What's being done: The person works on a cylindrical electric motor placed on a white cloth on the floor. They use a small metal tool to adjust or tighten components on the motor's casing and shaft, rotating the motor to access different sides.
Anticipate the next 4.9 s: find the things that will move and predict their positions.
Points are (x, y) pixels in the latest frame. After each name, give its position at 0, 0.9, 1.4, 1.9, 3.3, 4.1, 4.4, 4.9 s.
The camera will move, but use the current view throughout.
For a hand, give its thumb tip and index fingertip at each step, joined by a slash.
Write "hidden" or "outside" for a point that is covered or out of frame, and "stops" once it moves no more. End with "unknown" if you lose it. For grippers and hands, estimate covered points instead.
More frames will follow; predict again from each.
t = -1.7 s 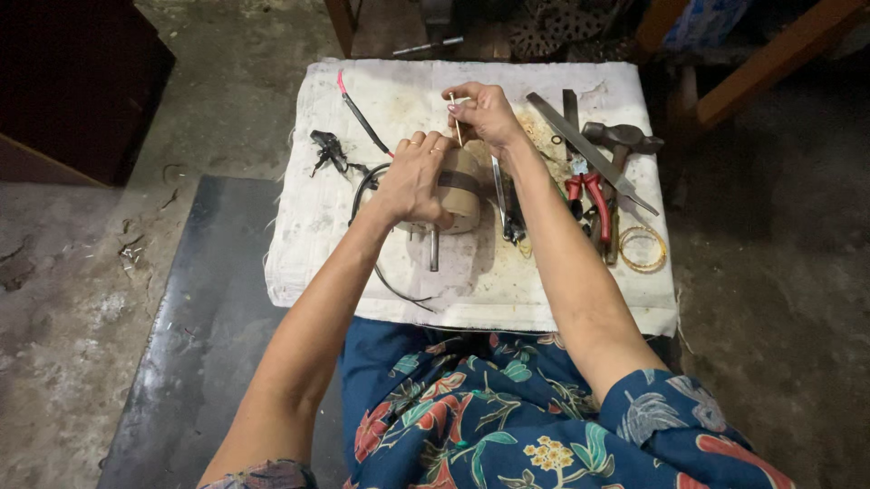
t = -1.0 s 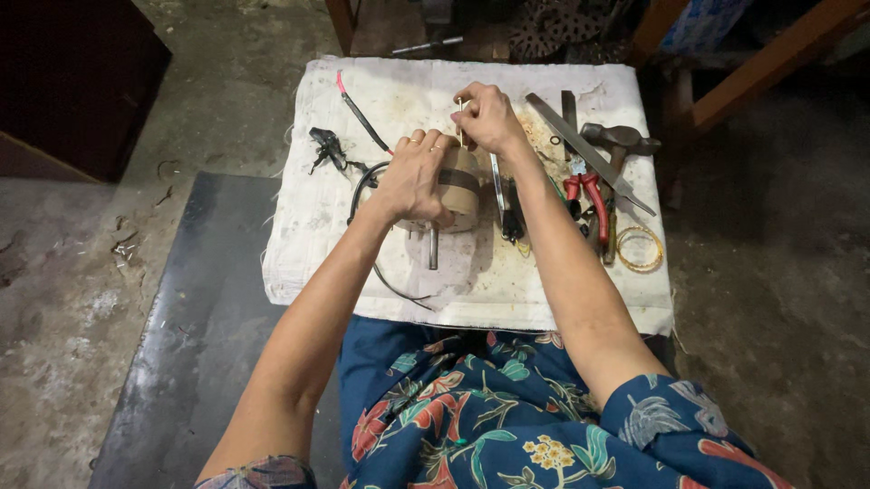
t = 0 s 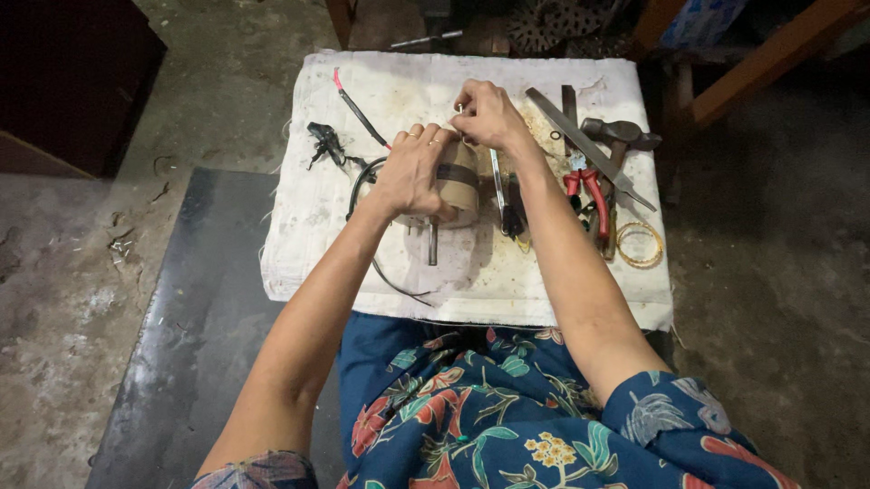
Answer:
beige cylindrical electric motor with wires: (447, 182) (446, 179) (446, 181) (458, 166) (442, 195) (439, 193) (441, 194) (442, 182)
long thin metal bolt: (461, 124) (462, 124) (455, 123) (411, 125) (398, 155) hidden hidden hidden
left hand: (449, 213)/(451, 139) (447, 211)/(452, 139) (450, 210)/(445, 137) (494, 169)/(420, 138) (394, 129)/(385, 159) (411, 148)/(405, 170) (430, 157)/(408, 153) (466, 200)/(402, 150)
right hand: (456, 117)/(461, 106) (447, 107)/(468, 114) (455, 96)/(459, 118) (485, 169)/(499, 130) (442, 246)/(492, 158) (445, 242)/(481, 150) (447, 245)/(481, 150) (446, 242)/(490, 146)

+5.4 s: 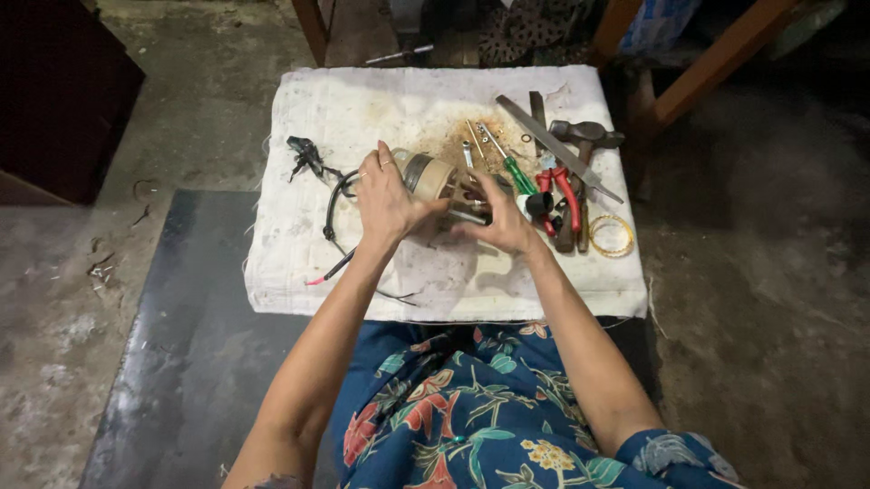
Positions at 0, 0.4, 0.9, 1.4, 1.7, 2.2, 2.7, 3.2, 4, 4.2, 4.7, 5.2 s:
beige cylindrical electric motor with wires: (423, 185) (419, 180) (423, 192) (425, 199) stops
long thin metal bolt: (476, 141) (476, 141) (476, 141) (479, 120) (478, 122) (466, 102) (445, 106) (437, 106) (447, 119) (448, 118) (449, 115) (437, 121)
left hand: (446, 203)/(375, 140) (439, 208)/(379, 139) (416, 229)/(395, 131) (434, 207)/(395, 155) (434, 216)/(401, 152) (430, 220)/(417, 156) (427, 216)/(416, 152) stops
right hand: (453, 234)/(468, 167) (495, 163)/(492, 155) (476, 128)/(478, 128) (478, 134)/(477, 130) (476, 146)/(487, 128) (443, 121)/(439, 117) (433, 123)/(434, 114) (428, 122)/(428, 114) (435, 129)/(437, 124) (435, 131)/(438, 122) (433, 127)/(436, 117) (426, 134)/(425, 125)

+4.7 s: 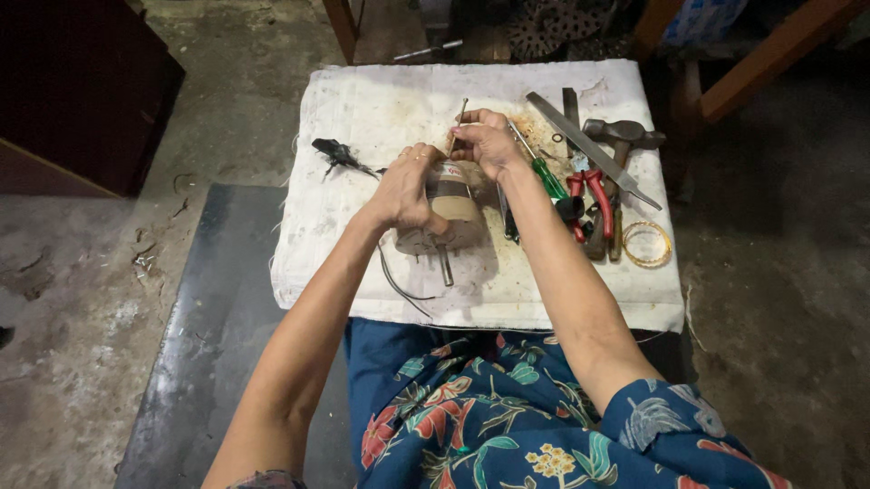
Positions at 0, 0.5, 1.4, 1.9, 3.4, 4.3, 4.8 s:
long thin metal bolt: (457, 129) (447, 138) (433, 136) (435, 135) (442, 148) (440, 144) (442, 151)
right hand: (455, 129)/(458, 118) (447, 136)/(446, 127) (443, 146)/(425, 104) (434, 138)/(427, 113) (440, 141)/(447, 131) (432, 140)/(437, 131) (438, 134)/(443, 129)

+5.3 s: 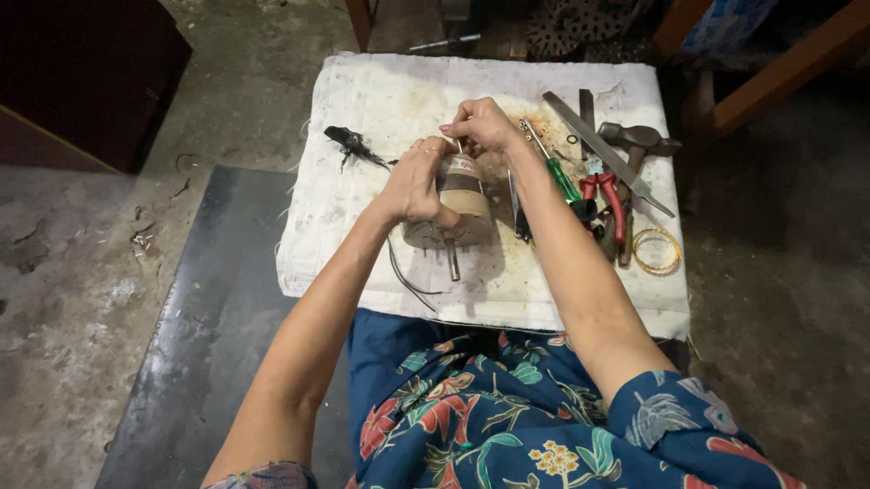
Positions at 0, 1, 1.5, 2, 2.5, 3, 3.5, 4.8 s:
left hand: (455, 216)/(451, 152) (452, 219)/(447, 151) (471, 199)/(414, 155) (413, 133)/(416, 147) (413, 147)/(406, 133) (399, 171)/(399, 177) (406, 169)/(406, 179) (425, 150)/(418, 166)
right hand: (443, 128)/(457, 130) (489, 169)/(488, 162) (484, 209)/(494, 171) (446, 256)/(514, 167) (446, 249)/(514, 169) (447, 247)/(512, 167) (447, 247)/(512, 167) (446, 261)/(506, 175)

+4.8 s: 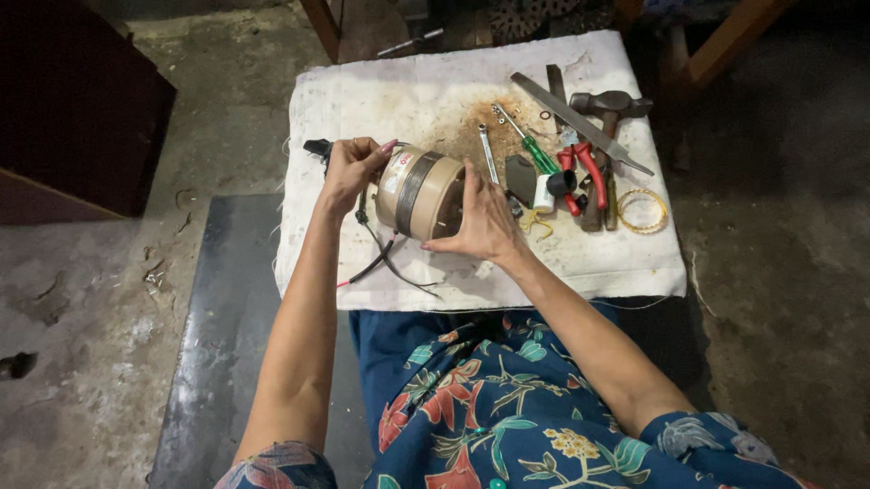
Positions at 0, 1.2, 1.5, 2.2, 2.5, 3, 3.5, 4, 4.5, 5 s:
beige cylindrical electric motor with wires: (420, 194) (420, 180) stops
left hand: (391, 144)/(387, 162) (408, 153)/(395, 125) (394, 169)/(365, 144) (378, 170)/(393, 165) (371, 181)/(381, 175) (373, 169)/(385, 160) (377, 161)/(391, 154) (382, 166)/(394, 157) stops
right hand: (426, 249)/(470, 156) (501, 195)/(494, 167) (498, 188)/(498, 165) (467, 213)/(477, 199) (472, 210)/(482, 194) (477, 211)/(485, 181) (491, 201)/(492, 171) (493, 196)/(493, 171) (475, 210)/(480, 181) (457, 203)/(463, 196)

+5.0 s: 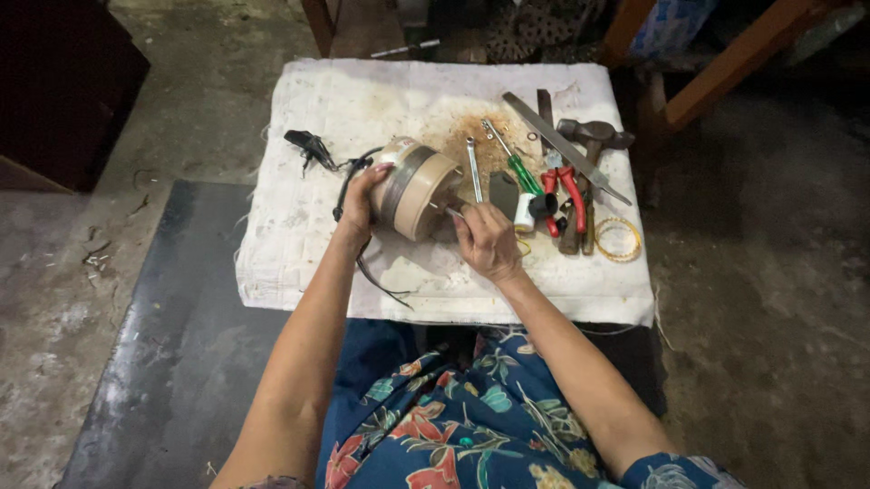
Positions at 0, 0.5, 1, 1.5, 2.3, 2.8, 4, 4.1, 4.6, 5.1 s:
beige cylindrical electric motor with wires: (415, 189) (415, 187) (415, 187) (419, 185) (425, 161) (414, 163) stops
left hand: (380, 173)/(394, 163) (378, 173)/(391, 165) (378, 175)/(395, 165) (384, 170)/(397, 163) (401, 124)/(411, 118) (427, 209)/(351, 143) (417, 212)/(364, 160) (417, 212)/(364, 160) (417, 211)/(365, 161) (411, 209)/(362, 159)
right hand: (457, 216)/(463, 210) (460, 215)/(463, 218) (458, 219)/(459, 211) (449, 217)/(436, 202) (451, 196)/(461, 200) (441, 209)/(456, 200) (447, 202)/(457, 205) (450, 197)/(461, 202) (443, 208)/(456, 208) (438, 201)/(459, 212)

